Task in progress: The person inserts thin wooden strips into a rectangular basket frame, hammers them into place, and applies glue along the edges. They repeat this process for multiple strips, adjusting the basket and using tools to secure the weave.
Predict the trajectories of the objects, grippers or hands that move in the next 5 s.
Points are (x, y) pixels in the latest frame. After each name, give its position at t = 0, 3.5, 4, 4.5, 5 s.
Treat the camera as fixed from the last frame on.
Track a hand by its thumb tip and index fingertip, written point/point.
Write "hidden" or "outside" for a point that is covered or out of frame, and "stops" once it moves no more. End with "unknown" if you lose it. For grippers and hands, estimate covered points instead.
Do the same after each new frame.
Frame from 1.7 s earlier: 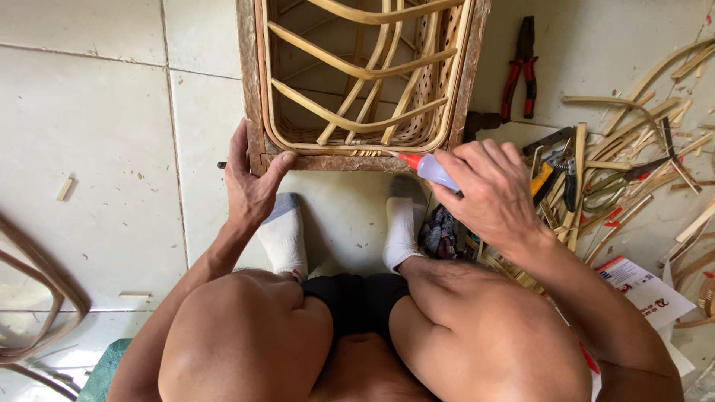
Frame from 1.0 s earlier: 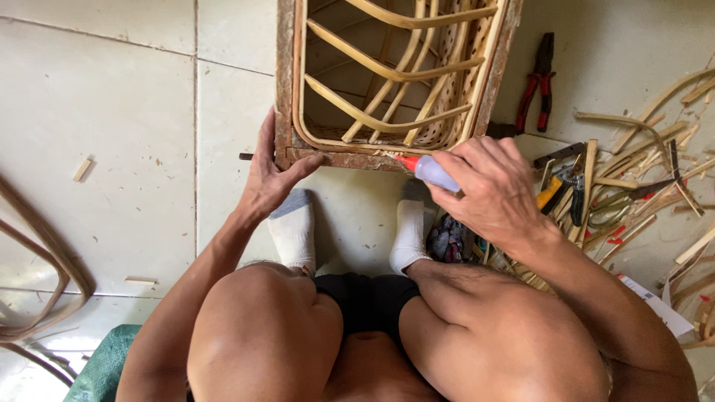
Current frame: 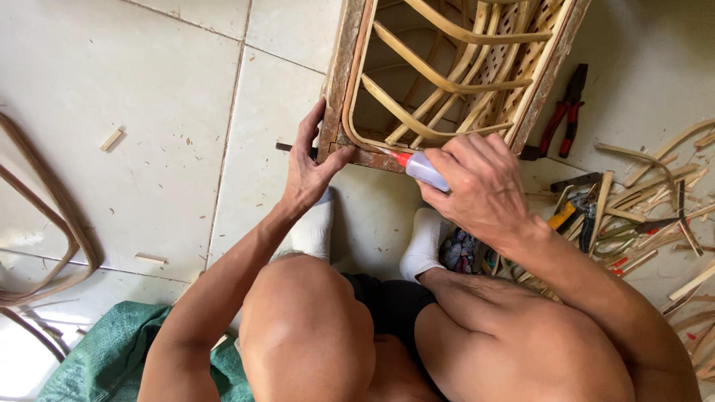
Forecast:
wooden mold with basket and eight strips: (452, 61) (438, 21) (443, 18) (443, 13) (442, 19)
glue bottle with red cap: (422, 170) hidden hidden hidden outside
left hand: (348, 151)/(320, 98) (339, 139)/(315, 102) stops

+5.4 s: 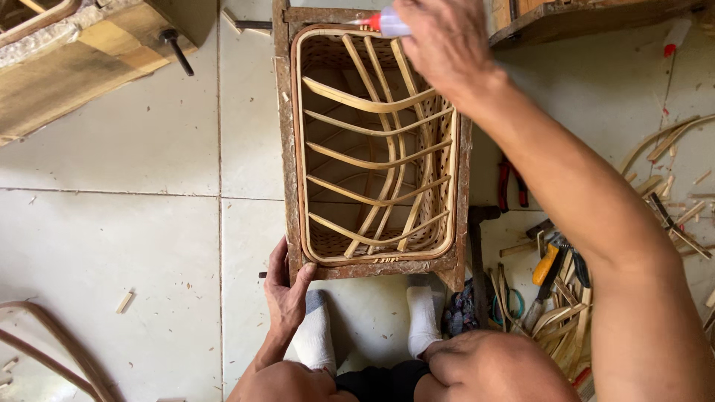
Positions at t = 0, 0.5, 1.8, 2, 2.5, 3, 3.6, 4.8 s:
wooden mold with basket and eight strips: (375, 145) (377, 145) (367, 150) (367, 142) (376, 148) (373, 142) (362, 144) (304, 144)
glue bottle with red cap: (391, 22) (444, 24) (495, 157) (503, 209) (491, 228) (513, 236) (571, 168) (571, 168)
left hand: (311, 264)/(287, 235) (312, 263)/(288, 236) (310, 262)/(292, 242) (310, 258)/(291, 237) (312, 257)/(291, 234) (304, 246)/(275, 218) (285, 262)/(263, 237) (204, 247)/(211, 228)
right hand: (415, 28)/(408, 5) (455, 36)/(451, 12) (487, 154)/(470, 164) (492, 206)/(473, 202) (481, 222)/(469, 228) (499, 238)/(495, 228) (544, 146)/(563, 143) (460, 135)/(460, 160)

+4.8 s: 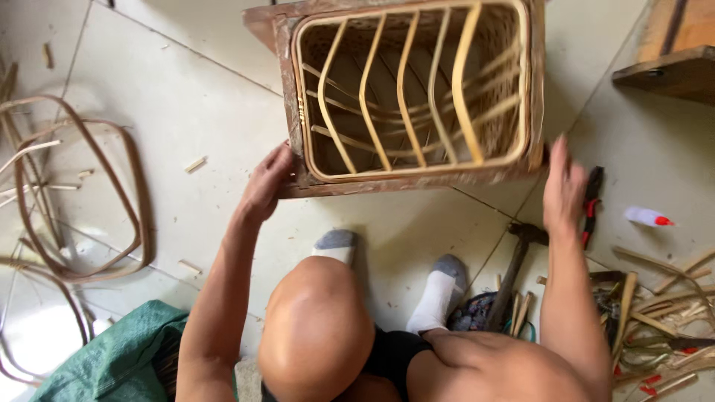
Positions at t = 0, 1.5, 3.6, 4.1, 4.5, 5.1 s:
wooden mold with basket and eight strips: (408, 95) (317, 121) hidden (292, 103) stops
wooden mold with basket and six strips: (676, 47) (676, 47) outside (624, 134) (558, 130) (552, 135)
dark-handled hammer: (513, 270) (513, 270) (513, 270) (513, 270) (540, 250) (564, 262)
left hand: (288, 149)/(296, 140) (187, 167)/(199, 171) unknown
right hand: (563, 142)/(549, 170) (450, 196)/(453, 209) (688, 65)/outside (499, 229)/(541, 209) (528, 249)/(549, 246) (561, 279)/(568, 273)

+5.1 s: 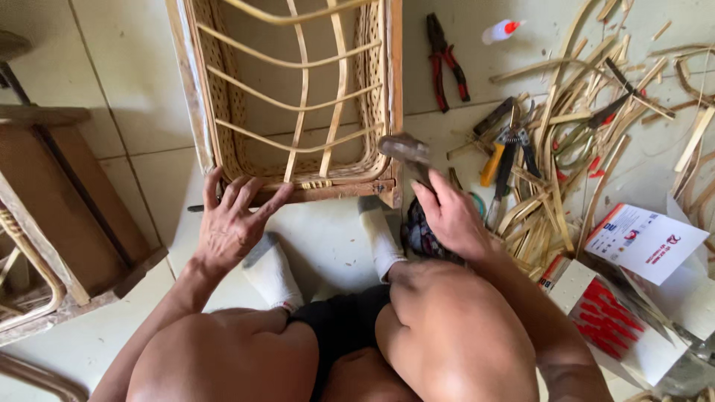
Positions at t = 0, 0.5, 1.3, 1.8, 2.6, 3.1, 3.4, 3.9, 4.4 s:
wooden mold with basket and six strips: (293, 80) (284, 81) (279, 84) (273, 104) (265, 93) (273, 108) (285, 96) (264, 112) (269, 112)
dark-handled hammer: (420, 173) (423, 48) (278, 39) (167, 32) (197, 143) (177, 56) (213, 140) (383, 212) (378, 208)
left hand: (256, 212)/(291, 188) (217, 173)/(194, 140) (210, 153)/(195, 131) (201, 149)/(189, 128) (182, 197)/(193, 173) (215, 193)/(201, 172) (204, 201)/(210, 182) (250, 217)/(248, 192) (260, 212)/(255, 185)
right hand: (425, 192)/(429, 181) (418, 75)/(412, 79) unknown

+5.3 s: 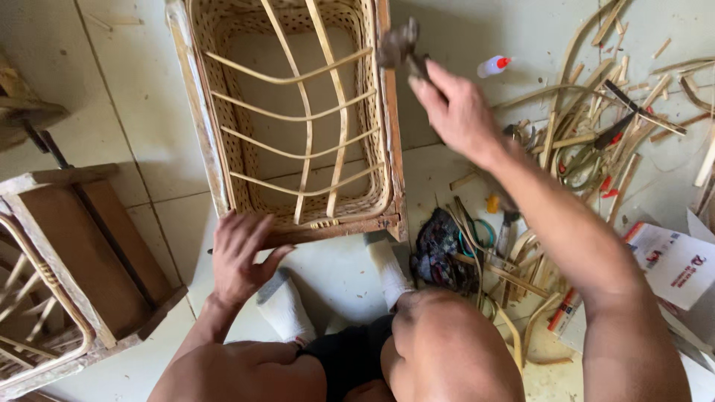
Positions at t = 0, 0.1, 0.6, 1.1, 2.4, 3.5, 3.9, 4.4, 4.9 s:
wooden mold with basket and six strips: (290, 112) (296, 121) (296, 129) (303, 123) (303, 116) (291, 126) (288, 135) (285, 141) (296, 149)
dark-handled hammer: (418, 70) (413, 44) outside (456, 178) (429, 211) stops
red and black pliers: (413, 122) (413, 122) (413, 122) (413, 122) (274, 46) (227, 45) (220, 106) (210, 107) (227, 145)
left hand: (287, 242)/(264, 212) (256, 226)/(228, 199) (227, 205)/(213, 178) (215, 198)/(213, 176) (184, 42)/(176, 24) (180, 53)/(177, 44) (210, 171)/(194, 142) (203, 161)/(190, 135) (221, 204)/(210, 178)
right hand: (420, 86)/(413, 66) (413, 57)/(408, 45) (293, 3)/(299, 7) (457, 184)/(461, 170) (327, 82)/(317, 72) (261, 59)/(261, 52) (284, 124)/(283, 113) (273, 110)/(287, 108) (280, 154)/(288, 150)

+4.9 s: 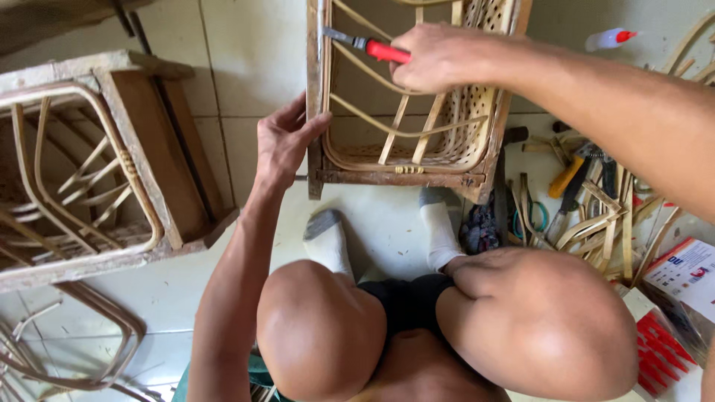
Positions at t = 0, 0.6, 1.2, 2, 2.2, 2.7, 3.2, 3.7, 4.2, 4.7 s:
wooden mold with basket and six strips: (411, 80) (423, 83) (402, 36) (403, 46) (396, 54) (379, 59) (362, 70) (370, 65) (360, 64) (365, 67)
red and black pliers: (375, 48) (543, 181) (571, 96) outside (367, 46) (300, 44) (331, 82) outside outside outside
left hand: (323, 118)/(311, 90) (363, 193)/(362, 163) (362, 139)/(374, 114) (286, 107)/(273, 94) (275, 79)/(259, 58) (266, 72)/(251, 50) (267, 92)/(237, 66) (337, 178)/(341, 144) (337, 178)/(336, 145) (334, 182)/(334, 153)
right hand: (403, 79)/(405, 78) (493, 211)/(522, 182) (537, 125)/(558, 117) outside (410, 83)/(386, 63) (345, 67)/(342, 62) (355, 113)/(368, 114) (469, 28)/(459, 54) (547, 26)/(562, 30) (544, 39)/outside

